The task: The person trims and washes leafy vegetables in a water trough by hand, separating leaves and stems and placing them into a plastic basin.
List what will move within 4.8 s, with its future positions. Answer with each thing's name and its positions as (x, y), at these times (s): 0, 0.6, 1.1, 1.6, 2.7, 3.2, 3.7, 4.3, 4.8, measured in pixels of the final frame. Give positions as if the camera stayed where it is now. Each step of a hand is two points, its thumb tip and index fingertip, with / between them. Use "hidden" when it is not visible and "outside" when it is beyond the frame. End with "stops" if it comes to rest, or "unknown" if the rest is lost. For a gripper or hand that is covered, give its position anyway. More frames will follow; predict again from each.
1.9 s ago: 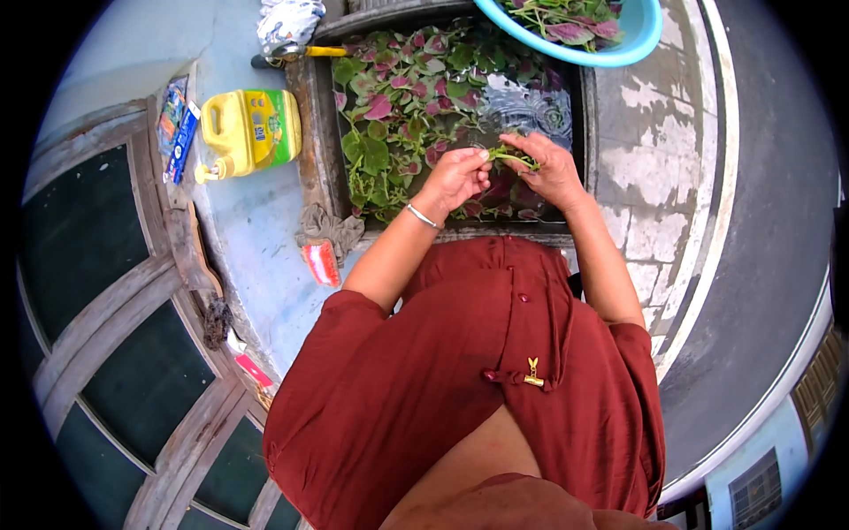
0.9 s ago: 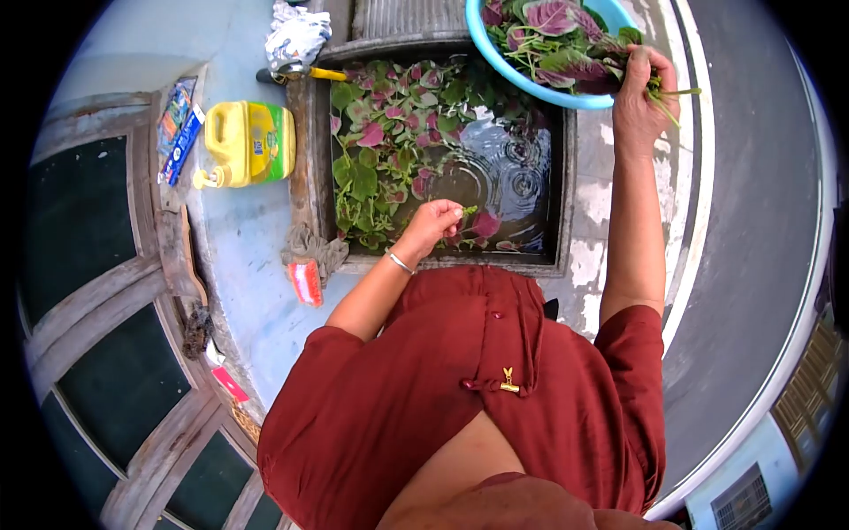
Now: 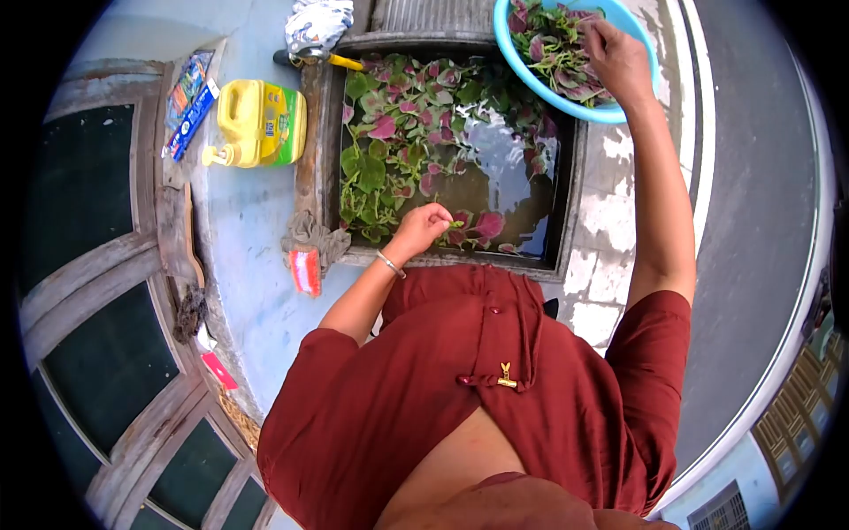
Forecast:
bunch of amaranth greens: (487, 228) (460, 234) (504, 207) (494, 208) (490, 203) (486, 211) (511, 207) (508, 230) (501, 221)
green leafy sprig: hidden hidden hidden hidden hidden hidden (431, 215) (439, 213) (462, 206)
left hand: (446, 224)/(446, 221) (437, 198)/(441, 181) (459, 211)/(465, 196) (478, 198)/(481, 196) (460, 188)/(460, 183) (463, 193)/(469, 190) (427, 189)/(430, 177) (429, 213)/(431, 212) (453, 203)/(463, 200)
right hand: (579, 33)/(585, 20) (463, 236)/(455, 217) (507, 205)/(500, 204) (509, 179)/(482, 195) (503, 202)/(488, 192) (482, 201)/(476, 201) (502, 202)/(508, 200) (506, 195)/(502, 209) (487, 202)/(482, 198)

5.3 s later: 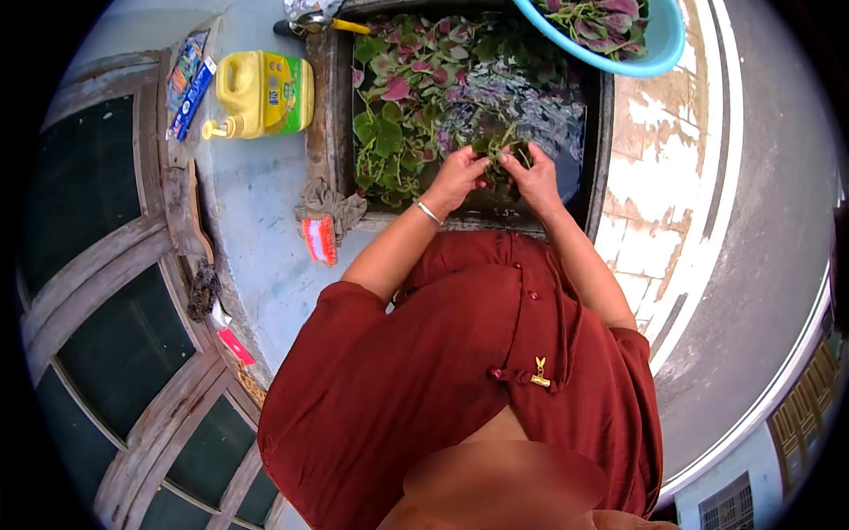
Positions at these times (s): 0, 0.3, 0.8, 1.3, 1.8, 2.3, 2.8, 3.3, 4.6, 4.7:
bunch of amaranth greens: (517, 162) (532, 157) (539, 166) (526, 162) (508, 168) (509, 165) (526, 152) (510, 159) (531, 153) (524, 178)
left hand: (490, 157)/(496, 153) (487, 158)/(491, 151) (475, 149)/(479, 144) (472, 140)/(489, 141) (480, 141)/(491, 139) (484, 152)/(484, 152) (474, 144)/(475, 145) (480, 146)/(480, 149) (490, 163)/(488, 167) (493, 173)/(490, 176)
right hand: (500, 156)/(506, 153) (526, 143)/(527, 140) (532, 143)/(530, 144) (517, 153)/(522, 158) (499, 168)/(502, 159) (506, 165)/(505, 157) (521, 151)/(520, 139) (505, 162)/(509, 157) (523, 152)/(523, 153) (516, 167)/(517, 162)

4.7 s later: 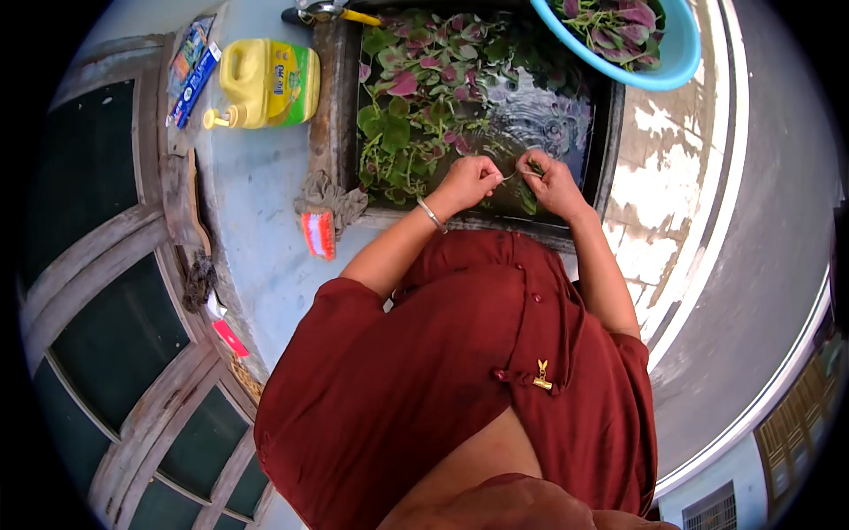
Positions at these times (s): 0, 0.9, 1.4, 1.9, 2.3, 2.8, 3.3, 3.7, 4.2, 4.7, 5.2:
bunch of amaranth greens: (529, 183) (539, 194) (536, 191) (514, 174) (518, 184) (521, 188) (525, 183) (538, 185) (562, 194) (550, 194) (534, 189)
small amaranth sprig: hidden (466, 133) (478, 140) (499, 165) (504, 164) (508, 163) (509, 161) hidden hidden hidden hidden
left hand: (498, 176)/(495, 179) (460, 131)/(458, 115) (470, 141)/(471, 145) (494, 159)/(501, 159) (491, 156)/(496, 152) (508, 151)/(508, 153) (502, 146)/(501, 148) (477, 131)/(478, 132) (500, 191)/(498, 180) (493, 164)/(501, 173) (503, 179)/(514, 179)
right hand: (523, 172)/(524, 167) (535, 168)/(533, 175) (528, 166)/(527, 174) (502, 164)/(506, 150) (512, 162)/(514, 162) (508, 170)/(507, 172) (509, 168)/(506, 169) (537, 159)/(533, 163) (554, 163)/(555, 169) (534, 172)/(534, 174) (525, 166)/(529, 170)

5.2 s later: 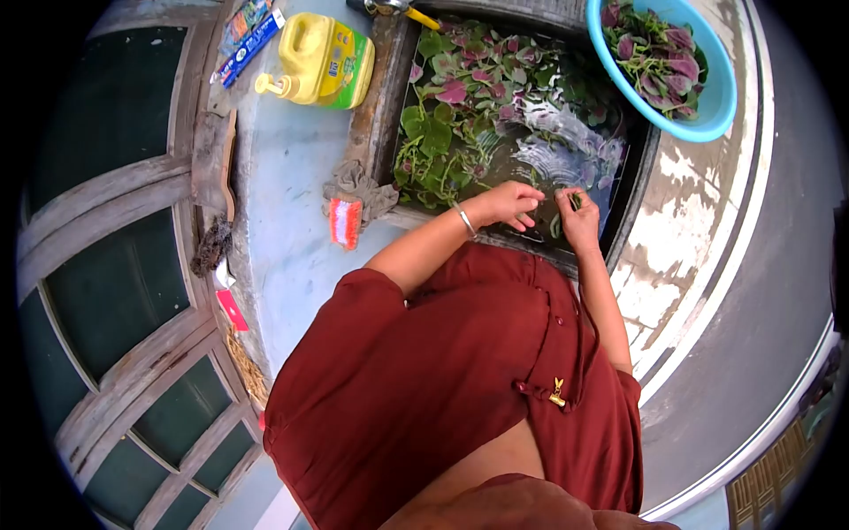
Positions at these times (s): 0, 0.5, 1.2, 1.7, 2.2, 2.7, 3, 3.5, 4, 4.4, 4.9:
bunch of amaranth greens: (562, 216) (569, 223) (567, 220) (568, 214) (571, 221) (568, 221) (569, 209) (565, 181) (582, 185) (574, 189) (581, 183)
long-stemmed amaranth sprig: hidden hidden hidden hidden (527, 137) (521, 150) (533, 164) (539, 188) (555, 208) (557, 219) (556, 205)
left hand: (537, 201)/(546, 203) (455, 102)/(446, 77) (495, 152)/(493, 140) (514, 143)/(524, 134) (516, 144)/(520, 142) (508, 149)/(506, 145) (523, 154)/(520, 153) (539, 165)/(532, 161) (533, 148)/(537, 156) (545, 157)/(548, 164) (536, 148)/(537, 153)
right hand: (559, 192)/(561, 197) (570, 195)/(566, 206) (566, 194)/(564, 204) (568, 187)/(565, 195) (573, 195)/(568, 203) (569, 195)/(565, 202) (568, 183)/(563, 183) (551, 174)/(553, 170) (569, 179)/(565, 174) (555, 184)/(553, 185) (568, 171)/(566, 176)

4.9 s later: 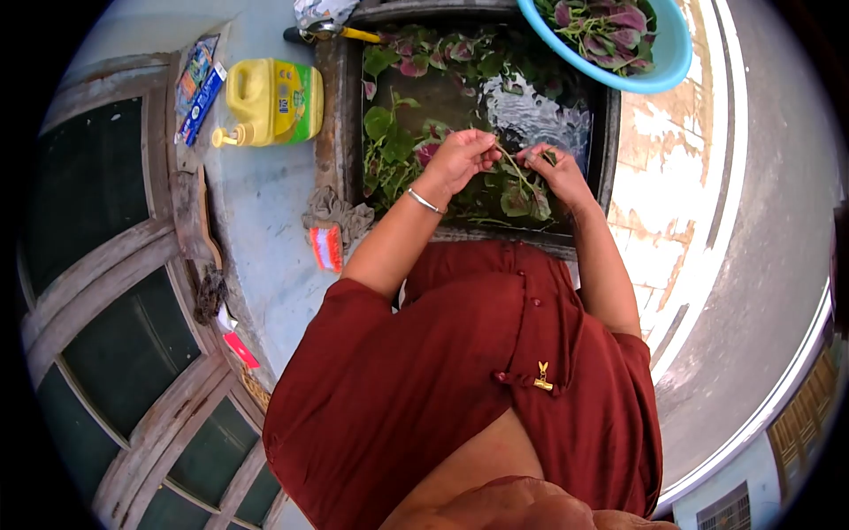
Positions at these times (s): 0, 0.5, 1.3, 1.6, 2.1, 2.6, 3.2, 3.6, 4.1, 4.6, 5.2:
bunch of amaranth greens: (544, 162) (536, 163) (521, 167) (541, 155) (527, 143) (525, 148) (549, 155) (603, 61) (593, 14) (590, 14) (586, 10)
long-stemmed amaranth sprig: (523, 189) (510, 149) (513, 164) (517, 139) (517, 139) (518, 146) hidden hidden hidden hidden hidden
left hand: (490, 138)/(493, 142) (477, 130)/(479, 135) (498, 167)/(500, 161) (485, 156)/(488, 153) (497, 161)/(501, 158) (507, 162)/(512, 161) (482, 155)/(488, 154) (480, 188)/(482, 187) (471, 208)/(475, 197) (409, 131)/(411, 129) (405, 113)/(400, 112)
right hand: (528, 153)/(527, 158) (525, 164)/(527, 156) (522, 160)/(527, 156) (548, 145)/(548, 147) (522, 148)/(531, 134) (530, 145)/(535, 141) (558, 137)/(559, 140) (617, 50)/(620, 52) (556, 21)/outside outside (522, 89)/(518, 87)

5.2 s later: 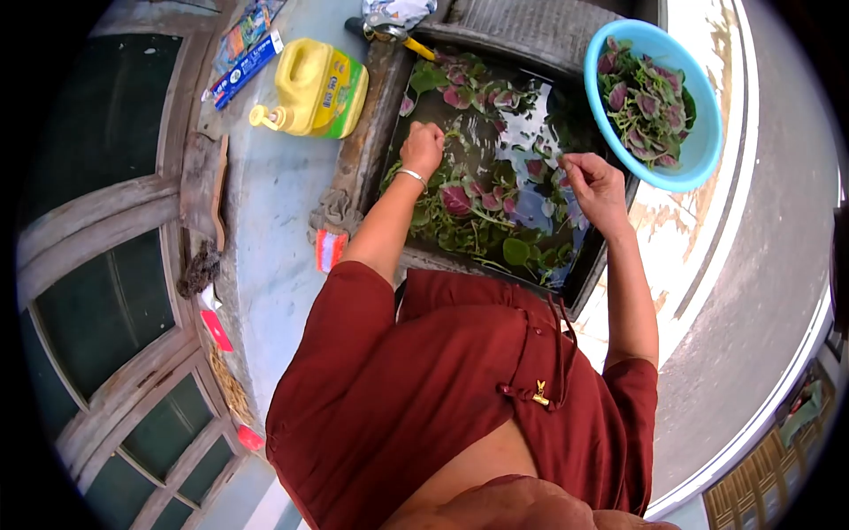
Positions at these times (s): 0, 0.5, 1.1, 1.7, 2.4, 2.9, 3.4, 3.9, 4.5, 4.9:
green amaranth leaf sprig: (432, 135) (484, 176) (520, 205) (544, 238) (527, 223) hidden hidden hidden hidden hidden
bunch of red-green amaranth stalks: hidden hidden hidden (469, 197) (510, 217) (509, 202) (519, 223) (519, 225) stops
left hand: (440, 141)/(436, 138) (479, 173)/(478, 171) (477, 211)/(476, 210) (451, 183)/(459, 174) (511, 225)/(519, 212) (492, 187)/(499, 189) (512, 215)/(515, 223) (511, 212)/(510, 214) (517, 196)/(506, 200) (516, 196)/(506, 197)
right hand: (568, 166)/(564, 162) (502, 180)/(498, 165) (521, 198)/(525, 202) (546, 240)/(542, 243) (527, 217)/(533, 222) (551, 218)/(549, 212) (531, 207)/(525, 206) (527, 208)/(528, 211) (525, 207)/(522, 203) (518, 207)/(520, 205)

